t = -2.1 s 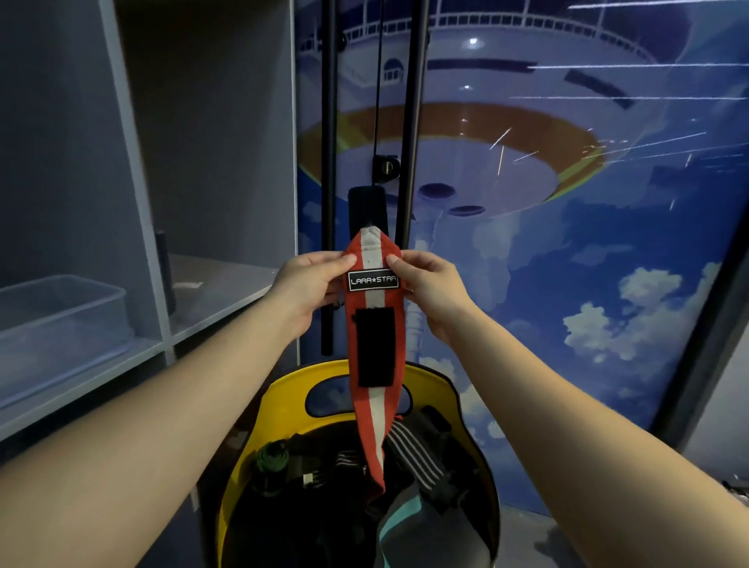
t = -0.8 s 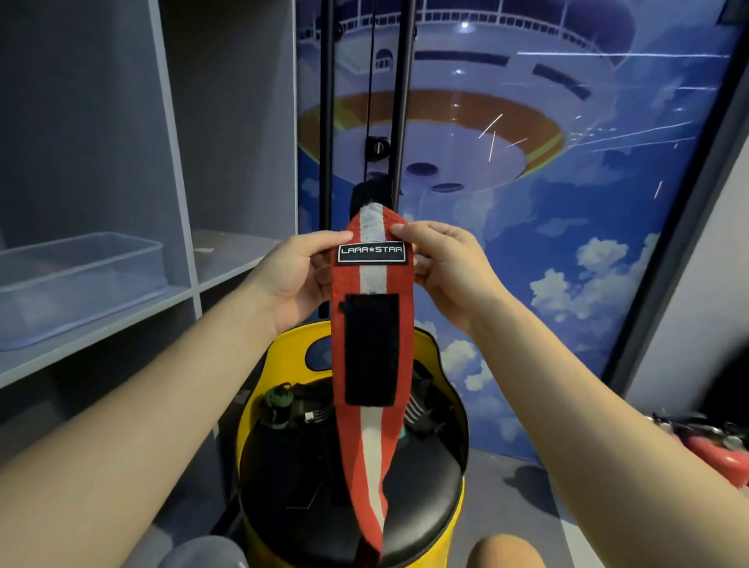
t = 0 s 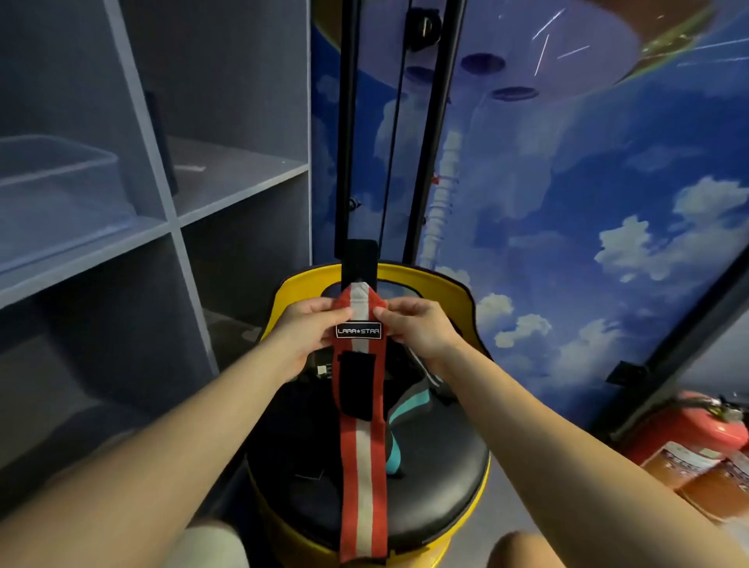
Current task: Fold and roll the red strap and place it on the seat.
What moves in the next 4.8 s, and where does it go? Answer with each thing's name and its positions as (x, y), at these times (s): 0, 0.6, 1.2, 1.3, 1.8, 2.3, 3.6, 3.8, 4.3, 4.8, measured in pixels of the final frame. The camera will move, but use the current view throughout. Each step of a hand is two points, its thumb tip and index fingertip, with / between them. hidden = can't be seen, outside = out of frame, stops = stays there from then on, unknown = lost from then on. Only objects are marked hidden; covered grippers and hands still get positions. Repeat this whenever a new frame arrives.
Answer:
red strap with grey stripe: (359, 398) (345, 413) (353, 390) (357, 382) (358, 367) (358, 368) (356, 353) (352, 351) (349, 376) (346, 389)
red strap with grey stripe: hidden (399, 319) (399, 319) (399, 319) (394, 326) (396, 328) (400, 280) (395, 265) (387, 329) (384, 355)
left hand: (352, 312)/(352, 307) (340, 337)/(340, 334) (353, 320)/(351, 319) (357, 313)/(354, 314) (360, 313)/(360, 313) (361, 314)/(360, 314) (357, 294)/(355, 292) (350, 288)/(349, 287) (344, 308)/(341, 306) (337, 322)/(335, 319)
right hand: (376, 312)/(374, 314) (395, 354)/(391, 359) (406, 310)/(403, 310) (406, 305)/(402, 304) (391, 327)/(400, 322) (413, 324)/(411, 325) (419, 250)/(417, 251) (419, 233)/(417, 234) (408, 322)/(406, 320) (403, 361)/(420, 371)

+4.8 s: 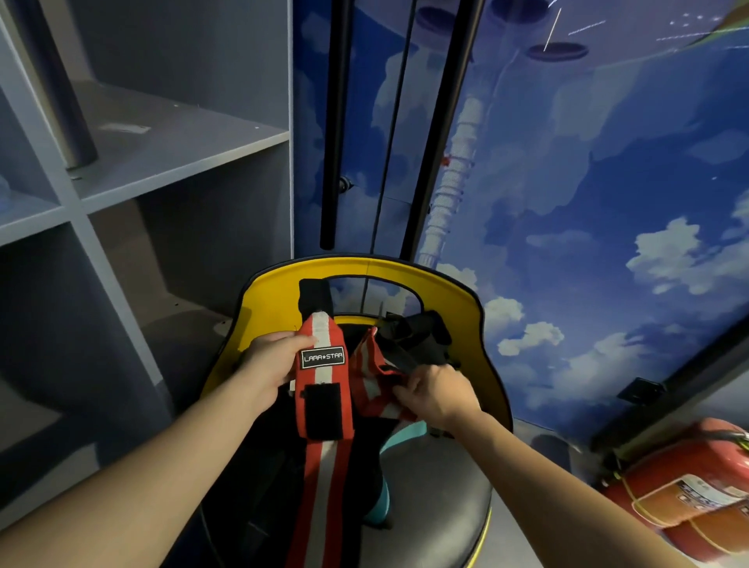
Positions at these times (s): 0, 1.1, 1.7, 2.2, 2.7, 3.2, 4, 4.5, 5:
red strap with grey stripe: (324, 427) (327, 411) (310, 335) (350, 326) (405, 325) (348, 330) (345, 326) (386, 306) (408, 327)
red strap with grey stripe: (374, 381) (391, 321) (466, 295) (650, 368) (499, 410) (413, 337) (456, 337) (430, 315) (470, 345)
left hand: (316, 340)/(314, 335) (324, 313)/(323, 307) (289, 172)/(293, 175) (339, 64)/(286, 52) (395, 43)/(371, 44) (451, 43)/outside (375, 52)/(410, 13) (404, 35)/(444, 4) (402, 23)/(468, 32)
right hand: (398, 389)/(417, 401) (403, 284)/(408, 283) (535, 76)/(540, 121) outside (469, 89)/(509, 91) (426, 118)/(451, 86) (568, 11)/(542, 12) (550, 11)/outside (550, 32)/(546, 22)

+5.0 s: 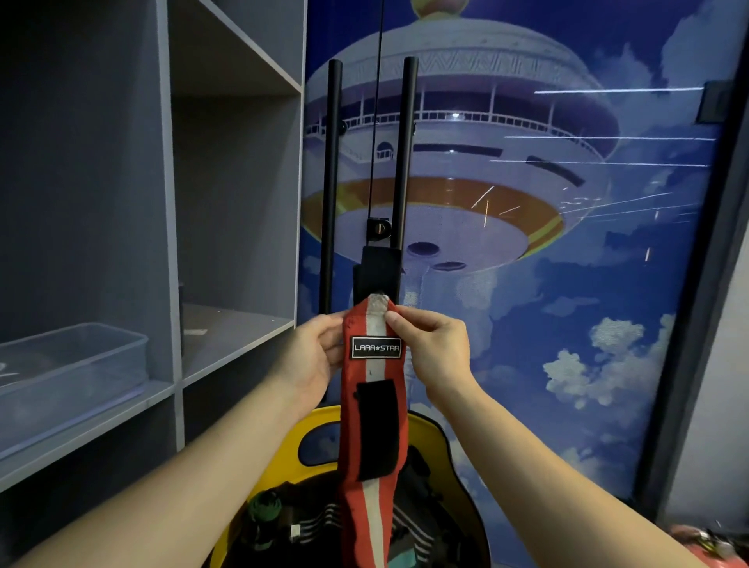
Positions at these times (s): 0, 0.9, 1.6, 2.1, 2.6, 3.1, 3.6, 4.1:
red strap with grey stripe: (357, 416) (360, 420) (378, 461) (376, 548) outside outside (340, 546) (330, 555)
red strap with grey stripe: (376, 416) (366, 420) (386, 461) (380, 548) outside outside (346, 543) (335, 552)
left hand: (344, 319)/(365, 315) (352, 311)/(366, 295) (358, 332)/(372, 352) (356, 403)/(364, 421) (342, 488)/(346, 494) (343, 464)/(341, 468) (330, 439)/(328, 441) (316, 463)/(317, 457)
right hand: (387, 315)/(389, 309) (390, 294)/(378, 303) (401, 336)/(401, 349) (401, 405)/(402, 418) (367, 488)/(370, 494) (369, 467)/(369, 471) (359, 445)/(358, 443) (346, 471)/(348, 457)

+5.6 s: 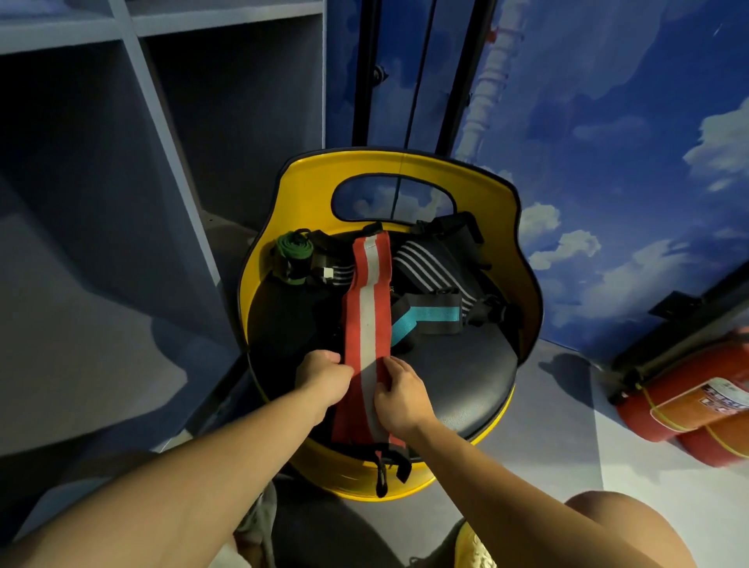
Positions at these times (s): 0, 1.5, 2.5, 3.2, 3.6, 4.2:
left hand: (346, 368)/(335, 353) (358, 443)/(344, 430) (365, 419)/(361, 423) (367, 430)/(367, 430) (366, 447)/(367, 423) (359, 406)/(358, 404)
right hand: (388, 384)/(382, 361) (387, 417)/(397, 426) (390, 437)/(380, 426) (389, 424)/(391, 424) (393, 443)/(391, 424) (393, 402)/(393, 400)

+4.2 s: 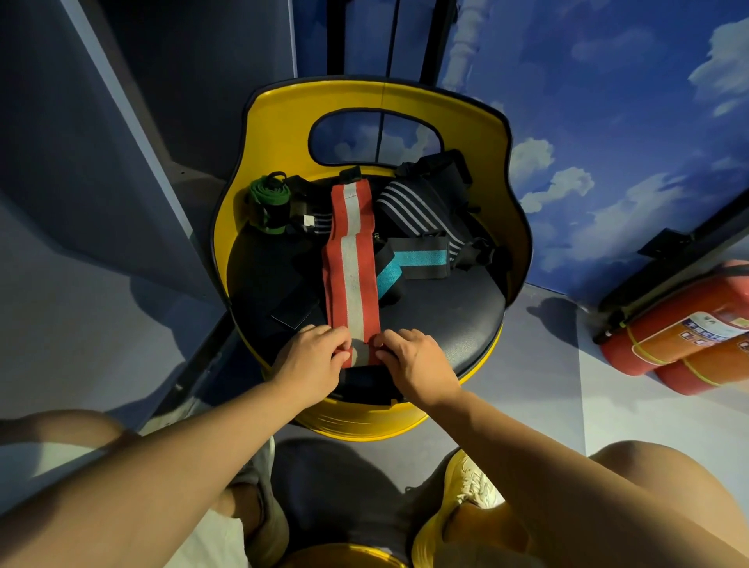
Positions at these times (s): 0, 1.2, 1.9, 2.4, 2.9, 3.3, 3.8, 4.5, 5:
red strap with grey stripe: (351, 279) (350, 270) (350, 265) (351, 268) (353, 270) (354, 263) (349, 264) (350, 260) (353, 240)
red strap with grey stripe: (353, 276) (352, 267) (352, 263) (352, 266) (354, 268) (355, 261) (350, 262) (351, 258) (354, 238)
left hand: (345, 352)/(344, 349) (335, 340)/(326, 330) (339, 321)/(331, 322) (333, 341)/(323, 320) (339, 339)/(333, 325) (335, 317)/(334, 310) (334, 308)/(330, 330) (342, 300)/(331, 302) (348, 259)/(342, 262)
right hand: (379, 346)/(379, 344) (381, 333)/(370, 328) (373, 319)/(377, 320) (379, 348)/(379, 330) (371, 339)/(377, 320) (369, 322)/(375, 308) (367, 312)/(382, 312) (367, 291)/(385, 303) (374, 241)/(392, 259)

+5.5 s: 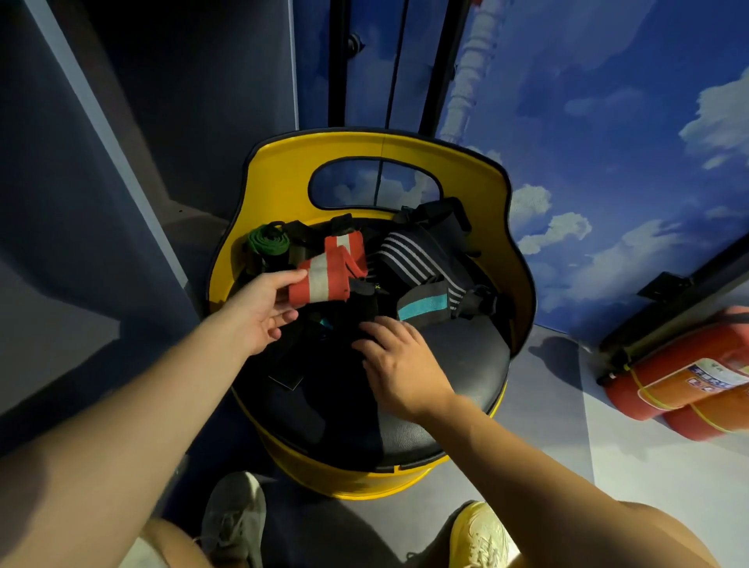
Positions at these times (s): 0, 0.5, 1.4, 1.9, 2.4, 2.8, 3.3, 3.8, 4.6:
red strap with grey stripe: (326, 272) (325, 265) (333, 267) (337, 274) (333, 304) (333, 335) (335, 346) (334, 342) (335, 339)
red strap with grey stripe: (326, 272) (325, 265) (333, 267) (337, 274) (334, 304) (334, 335) (336, 346) (336, 342) (336, 339)
black strap with teal stripe: (410, 310) (389, 311) (436, 299) (443, 297) (449, 310) stops
left hand: (306, 275)/(303, 291) (305, 269)/(305, 283) (312, 270)/(312, 280) (319, 282)/(317, 294) (319, 323)/(314, 328) (323, 375)/(316, 379) (324, 387)/(306, 400) (314, 395)/(302, 377) (316, 372)/(310, 380)
right hand: (366, 360)/(357, 341) (364, 363)/(355, 335) (431, 322)/(426, 303) (436, 323)/(432, 302) (423, 333)/(419, 326) (364, 398)/(370, 356) (356, 410)/(359, 378) (352, 412)/(360, 384) (352, 378)/(358, 373)

